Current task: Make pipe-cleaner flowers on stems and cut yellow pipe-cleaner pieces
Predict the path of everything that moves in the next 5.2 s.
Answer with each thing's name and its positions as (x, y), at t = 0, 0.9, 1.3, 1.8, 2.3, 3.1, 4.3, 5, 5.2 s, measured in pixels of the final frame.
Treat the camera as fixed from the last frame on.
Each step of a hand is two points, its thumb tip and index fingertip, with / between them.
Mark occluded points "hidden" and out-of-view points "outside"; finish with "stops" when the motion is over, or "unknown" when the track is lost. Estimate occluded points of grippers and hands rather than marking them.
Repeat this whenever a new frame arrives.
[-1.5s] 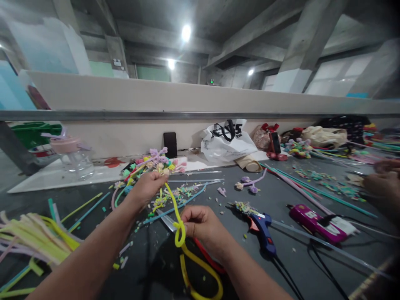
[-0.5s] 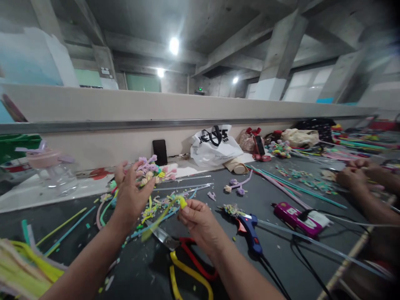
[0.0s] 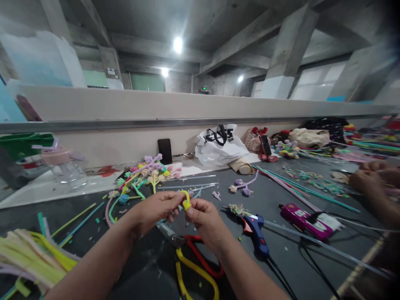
yellow pipe cleaner: (184, 197) (151, 197) (161, 210) (163, 182) (156, 188) (153, 189) (159, 184) (161, 184) (158, 184)
left hand: (185, 197)/(188, 206) (187, 194)/(185, 199) (182, 195)/(182, 201) (185, 195)/(182, 203) (180, 195)/(174, 202) (179, 192)/(177, 199) (179, 193)/(175, 200) (177, 192)/(174, 198) (175, 191)/(173, 196)
right hand: (189, 209)/(189, 211) (187, 212)/(187, 216) (188, 204)/(185, 212) (185, 203)/(185, 217) (181, 206)/(183, 218) (179, 207)/(178, 217) (176, 213)/(176, 220) (177, 209)/(175, 214) (179, 207)/(174, 213)

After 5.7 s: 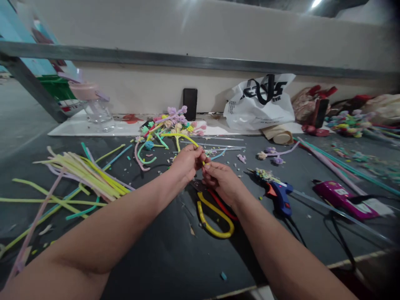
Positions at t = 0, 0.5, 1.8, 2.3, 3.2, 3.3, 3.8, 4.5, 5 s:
yellow pipe cleaner: (185, 137) (187, 137) (182, 158) (177, 184) (183, 184) (188, 190) (200, 194) (207, 191) (207, 193)
left hand: (205, 147)/(201, 152) (205, 150)/(201, 154) (202, 134)/(203, 134) (213, 164)/(207, 170) (218, 157)/(209, 164) (221, 158)/(212, 165) (221, 163)/(217, 168) (227, 160)/(222, 171) (228, 157)/(223, 167)
right hand: (203, 166)/(207, 174) (203, 169)/(207, 178) (220, 160)/(214, 165) (215, 167)/(208, 168) (221, 160)/(216, 157) (221, 159)/(217, 158) (224, 156)/(221, 161) (229, 156)/(228, 164) (228, 153)/(227, 161)

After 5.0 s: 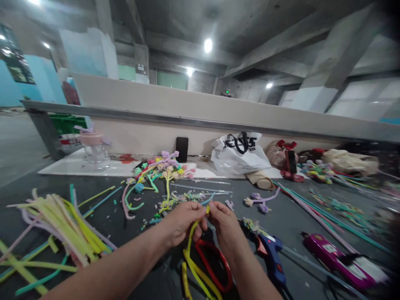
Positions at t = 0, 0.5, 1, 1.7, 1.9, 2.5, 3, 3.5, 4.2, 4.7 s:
yellow pipe cleaner: (189, 250) (184, 257) (182, 255) (189, 251) (190, 254) (188, 256) (190, 257) (190, 259) (200, 243) (197, 250)
left hand: (208, 208)/(205, 218) (210, 208)/(206, 219) (211, 212)/(204, 221) (209, 210)/(204, 217) (211, 214)/(206, 224) (208, 212)/(204, 221) (207, 215)/(203, 225) (207, 217)/(203, 225) (166, 277)/(164, 285) (99, 242)/(104, 247)
right hand: (208, 203)/(209, 211) (209, 203)/(210, 211) (206, 204)/(208, 212) (206, 204)/(209, 213) (205, 204)/(209, 214) (206, 205)/(206, 212) (203, 209)/(205, 215) (203, 208)/(204, 214) (200, 207)/(204, 213) (192, 210)/(195, 216)

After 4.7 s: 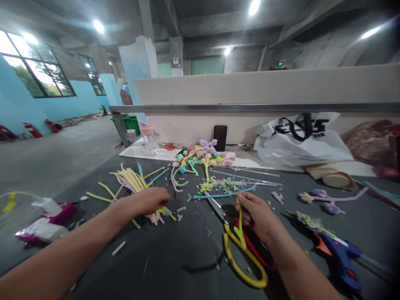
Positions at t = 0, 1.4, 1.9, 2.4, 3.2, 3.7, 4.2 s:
yellow pipe cleaner: (241, 229) (228, 262) (184, 259) (305, 270) (246, 230) (242, 220) (222, 181)
yellow pipe cleaner: hidden hidden hidden (220, 177) (232, 154) (228, 136) (215, 120)
left hand: (161, 204)/(164, 209) (159, 205)/(160, 206) (158, 210)/(163, 212) (166, 192)/(166, 193) (241, 175)/(237, 176) (234, 161)/(230, 165) (225, 152)/(221, 156)
right hand: (236, 194)/(239, 201) (200, 216)/(198, 211) (161, 221)/(162, 214) (286, 194)/(289, 202) (256, 186)/(243, 191) (252, 195)/(259, 189) (244, 173)/(243, 169)

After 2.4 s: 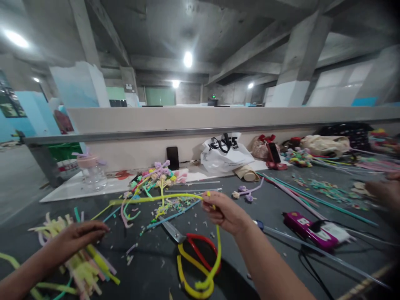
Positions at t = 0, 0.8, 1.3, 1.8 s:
yellow pipe cleaner: (219, 254) (190, 240) (192, 230) (173, 198)
yellow pipe cleaner: (159, 197) (174, 172) (163, 160) (146, 149)
left hand: (107, 231)/(109, 231) (182, 189)/(181, 191) (168, 180)/(168, 183) (157, 175)/(156, 178)
right hand: (205, 198)/(209, 203) (195, 196)/(186, 203) (197, 204)/(202, 197) (189, 186)/(188, 183)

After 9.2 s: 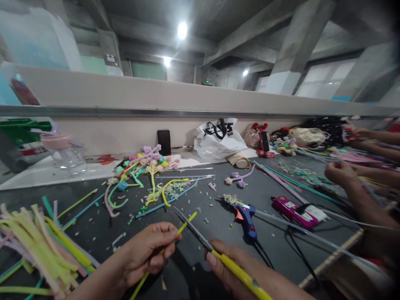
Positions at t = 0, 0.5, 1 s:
yellow pipe cleaner: (159, 253) (162, 259) (175, 256)
red and yellow handled scissors: hidden (208, 269) (220, 262)
left hand: (178, 231)/(179, 239) (180, 231)/(182, 235) (185, 236)/(186, 249)

